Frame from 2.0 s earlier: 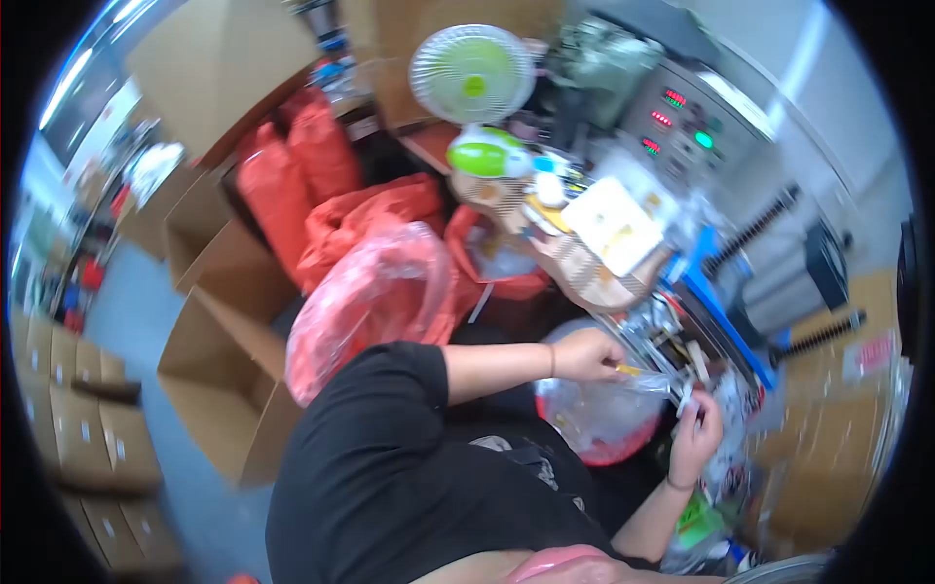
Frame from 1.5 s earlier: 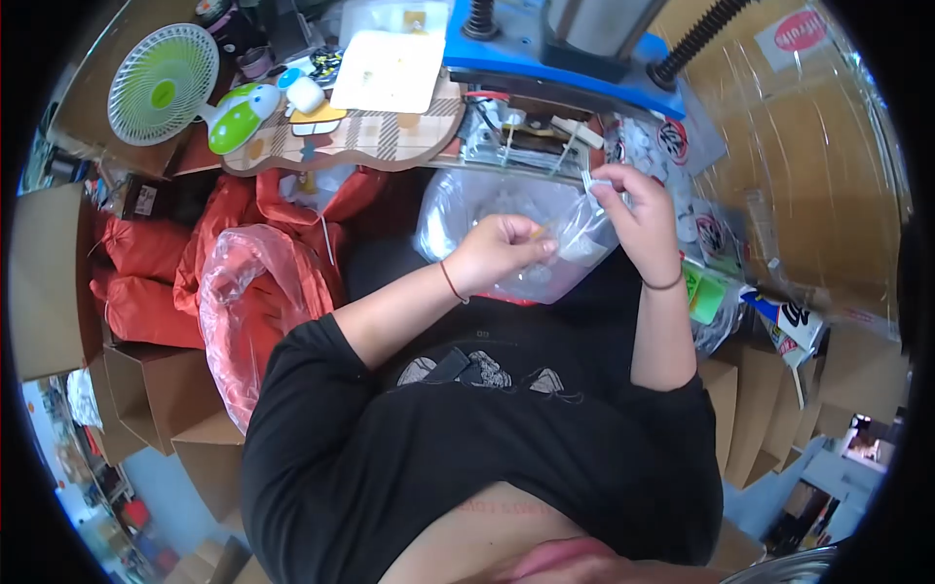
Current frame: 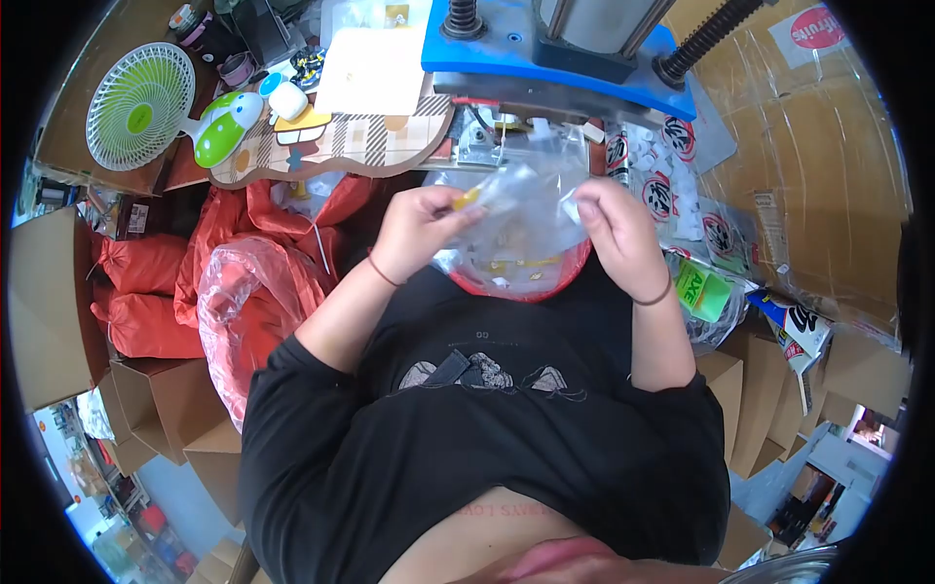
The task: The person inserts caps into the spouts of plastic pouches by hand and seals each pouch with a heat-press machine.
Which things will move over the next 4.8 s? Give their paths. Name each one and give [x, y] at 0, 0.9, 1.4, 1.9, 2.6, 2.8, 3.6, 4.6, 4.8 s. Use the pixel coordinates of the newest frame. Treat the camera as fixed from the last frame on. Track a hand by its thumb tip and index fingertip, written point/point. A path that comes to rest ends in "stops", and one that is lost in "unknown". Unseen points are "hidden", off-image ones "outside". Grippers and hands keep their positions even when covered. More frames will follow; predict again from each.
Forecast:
clear plastic pouch: [504, 197] [552, 252] [531, 200] [531, 200] hidden hidden hidden hidden hidden
clear plastic pouch: hidden hidden hidden [419, 153] [544, 240] [532, 195] hidden hidden hidden
clear plastic pouch: hidden hidden hidden hidden hidden hidden [496, 187] [530, 196] [530, 196]
white spout cap: [571, 209] [573, 176] hidden hidden hidden hidden hidden hidden hidden
white spout cap: hidden hidden hidden [603, 201] [564, 166] hidden hidden hidden hidden
left hand: [476, 216]/[474, 209] [547, 251]/[556, 246] [421, 103]/[397, 85] [407, 175]/[410, 174] [541, 241]/[548, 234] [528, 188]/[532, 182] [469, 204]/[463, 204] [417, 92]/[384, 65] [415, 161]/[412, 124]
right hand: [585, 203]/[585, 200] [636, 169]/[634, 149] [640, 177]/[644, 164] [608, 199]/[607, 192] [639, 175]/[639, 152] [641, 186]/[641, 160] [572, 202]/[574, 188] [629, 176]/[623, 149] [649, 170]/[655, 150]

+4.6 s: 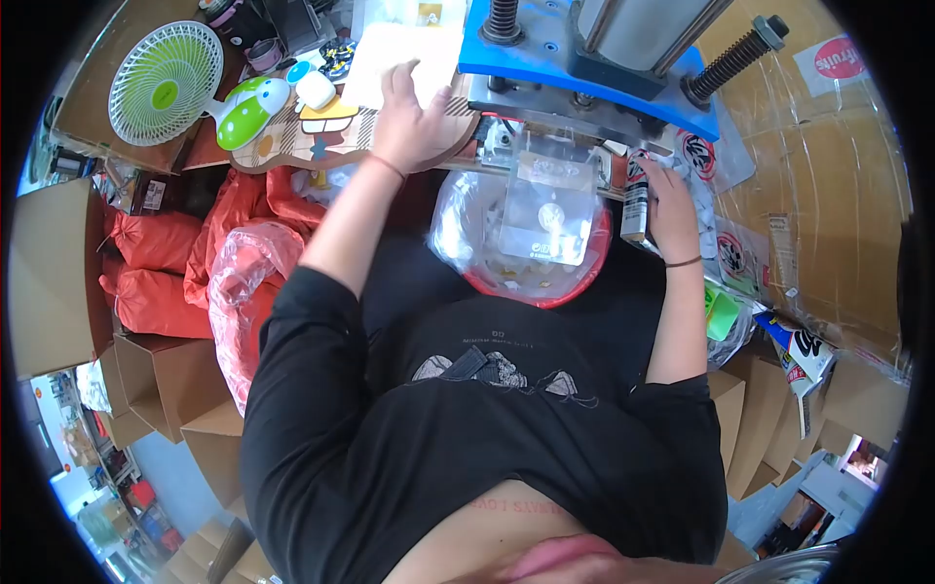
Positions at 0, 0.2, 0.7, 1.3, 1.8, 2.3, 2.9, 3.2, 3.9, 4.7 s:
clear plastic pouch: hidden [428, 131] [552, 216] [577, 263] [553, 203] [550, 198] hidden hidden hidden hidden
clear plastic pouch: hidden hidden hidden hidden hidden [421, 114] [550, 225] [562, 259] [562, 252] [548, 197]
white spout cap: hidden [670, 181] [586, 169] [615, 199] [559, 131] hidden hidden hidden hidden hidden
white spout cap: hidden hidden hidden hidden hidden [663, 170] [616, 205] [615, 201] [580, 183] hidden
left hand: [448, 92]/[416, 62] [440, 160]/[440, 122] [527, 224]/[525, 226] [566, 251]/[565, 260] [542, 191]/[548, 189] [438, 148]/[429, 105] [523, 239]/[514, 241] [559, 256]/[553, 267] [557, 254]/[566, 252] [441, 170]/[435, 127]
right hand: [649, 190]/[645, 163] [669, 186]/[676, 167] [588, 173]/[588, 165] [610, 201]/[612, 196] [660, 199]/[660, 175] [659, 196]/[662, 175] [613, 210]/[613, 196] [617, 191]/[615, 193] [665, 187]/[665, 164] [673, 186]/[682, 173]

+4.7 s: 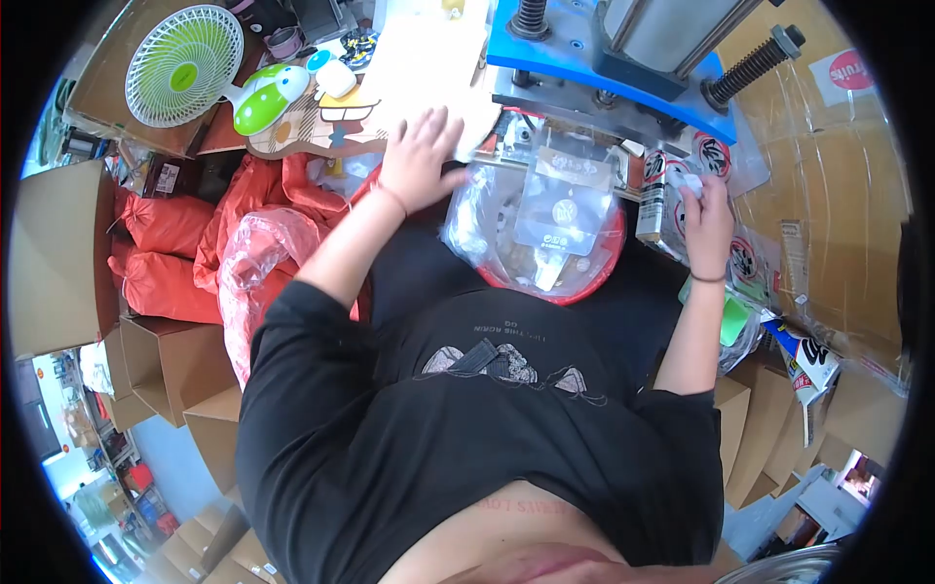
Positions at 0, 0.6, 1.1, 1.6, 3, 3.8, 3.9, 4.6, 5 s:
clear plastic pouch: [447, 126] [578, 229] [566, 196] [566, 198] hidden hidden hidden hidden hidden
clear plastic pouch: hidden hidden hidden hidden [590, 267] [570, 200] [570, 200] hidden hidden
clear plastic pouch: hidden hidden hidden hidden hidden [440, 116] [435, 138] [590, 261] [568, 197]
white spout cap: [690, 184] [593, 183] hidden hidden hidden hidden hidden hidden hidden
white spout cap: hidden hidden hidden [671, 237] [624, 210] hidden hidden hidden hidden
white spout cap: hidden hidden hidden hidden hidden [658, 227] [652, 216] [621, 209] hidden
left hand: [460, 163]/[456, 120] [558, 239]/[557, 242] [564, 185]/[573, 179] [466, 46]/[451, 12] [587, 250]/[592, 263] [463, 155]/[452, 108] [455, 161]/[454, 134] [585, 244]/[593, 250] [565, 176]/[565, 168]
right hand: [689, 189]/[698, 177] [604, 180]/[600, 174] [679, 229]/[688, 204] [664, 243]/[664, 234] [630, 192]/[625, 187] [645, 222]/[648, 209] [644, 211]/[642, 201] [625, 200]/[616, 191] [676, 216]/[682, 198]

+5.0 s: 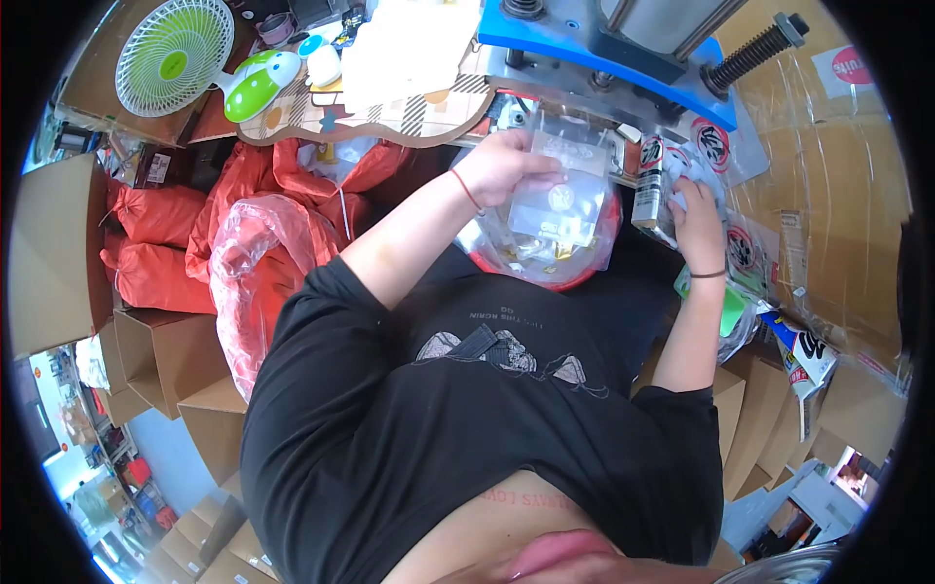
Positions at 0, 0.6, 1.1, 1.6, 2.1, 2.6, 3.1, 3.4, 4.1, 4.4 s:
clear plastic pouch: hidden [461, 126] [578, 248] [561, 181] [562, 179] hidden hidden hidden hidden hidden
clear plastic pouch: hidden hidden hidden hidden [456, 115] [570, 231] [564, 171] [561, 180] hidden hidden
clear plastic pouch: hidden hidden hidden hidden hidden hidden hidden [418, 67] [570, 201] [581, 251]
white spout cap: hidden [676, 205] [613, 200] hidden hidden hidden hidden hidden hidden hidden
white spout cap: hidden hidden hidden [682, 196] [629, 200] [606, 169] hidden hidden hidden hidden
white spout cap: hidden hidden hidden hidden hidden hidden hidden [689, 185] [597, 160] [620, 195]
left hand: [560, 160]/[560, 151] [452, 140]/[457, 136] [573, 225]/[577, 237] [551, 154]/[548, 147] [439, 129]/[442, 114] [562, 217]/[563, 222] [565, 170]/[572, 161] [458, 77]/[416, 41] [547, 202]/[544, 202] [574, 239]/[579, 240]
right hand: [673, 203]/[679, 186] [682, 194]/[674, 188] [620, 196]/[615, 189] [673, 197]/[676, 181] [629, 203]/[630, 195] [614, 165]/[612, 158] [671, 192]/[673, 169] [687, 188]/[692, 170] [610, 164]/[609, 163] [627, 188]/[621, 189]

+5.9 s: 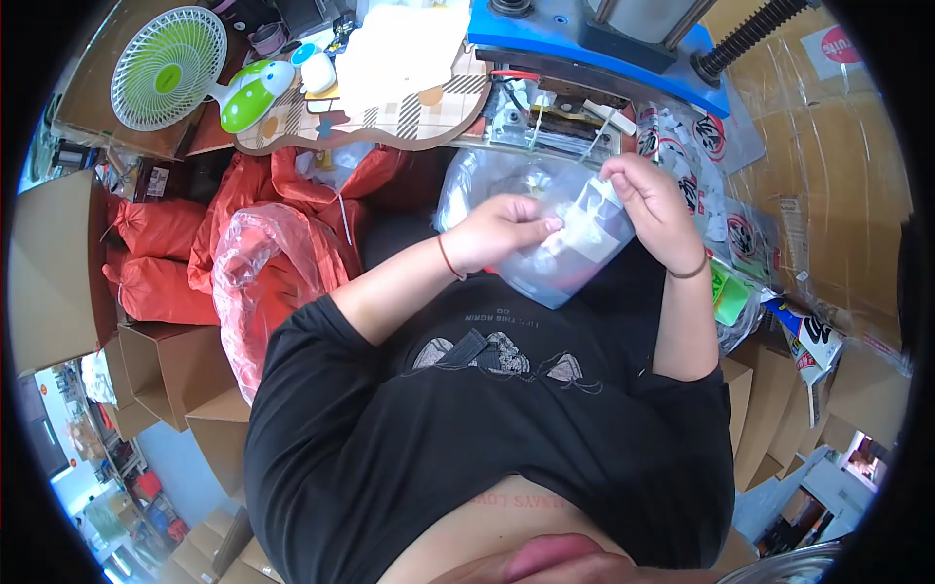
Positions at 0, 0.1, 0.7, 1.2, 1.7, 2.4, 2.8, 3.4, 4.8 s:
clear plastic pouch: [571, 239] [581, 247] [561, 187] [561, 187] hidden hidden hidden hidden hidden
clear plastic pouch: hidden hidden hidden [504, 160] [583, 244] [559, 178] [559, 178] hidden hidden
clear plastic pouch: hidden hidden hidden hidden hidden [422, 97] [437, 118] [550, 187] [562, 180]
white spout cap: hidden hidden hidden [595, 196] [618, 188] hidden hidden hidden hidden
left hand: [556, 224]/[557, 241] [570, 242]/[575, 251] [460, 74]/[428, 49] [485, 170]/[483, 171] [577, 243]/[582, 248] [448, 123]/[423, 80] [443, 148]/[457, 126] [522, 200]/[519, 195] [553, 163]/[559, 159]
right hand: [612, 174]/[608, 171] [620, 186]/[611, 178] [683, 183]/[685, 166] [602, 194]/[601, 183] [634, 180]/[623, 164] [663, 170]/[659, 141] [668, 152]/[667, 133] [654, 191]/[655, 166] [669, 190]/[676, 176]

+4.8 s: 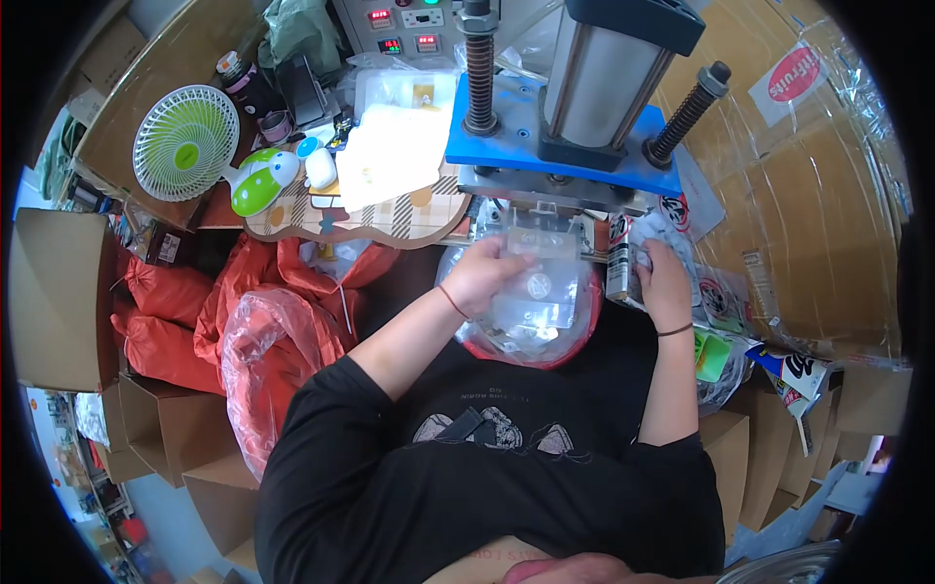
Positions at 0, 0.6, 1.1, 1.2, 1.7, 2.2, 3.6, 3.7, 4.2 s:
clear plastic pouch: hidden [471, 252] [562, 306] [565, 310] [551, 293] [539, 269] hidden hidden hidden
clear plastic pouch: hidden hidden hidden hidden hidden [391, 173] [558, 326] [554, 336] [538, 272]
white spout cap: [643, 257] [605, 273] [592, 267] [585, 262] [555, 230] hidden hidden hidden hidden
left hand: [529, 258]/[535, 253] [451, 264]/[455, 257] [539, 311]/[544, 315] [545, 309]/[548, 315] [542, 295]/[549, 286] [425, 192]/[402, 163] [541, 321]/[543, 330] [549, 328]/[554, 337] [526, 256]/[529, 242]
right hand: [640, 267]/[646, 253] [611, 269]/[612, 260] [593, 260]/[596, 259] [588, 257]/[594, 258] [647, 266]/[649, 249] [642, 262]/[650, 250] [574, 267]/[587, 267] [568, 279]/[578, 274] [627, 306]/[634, 288]

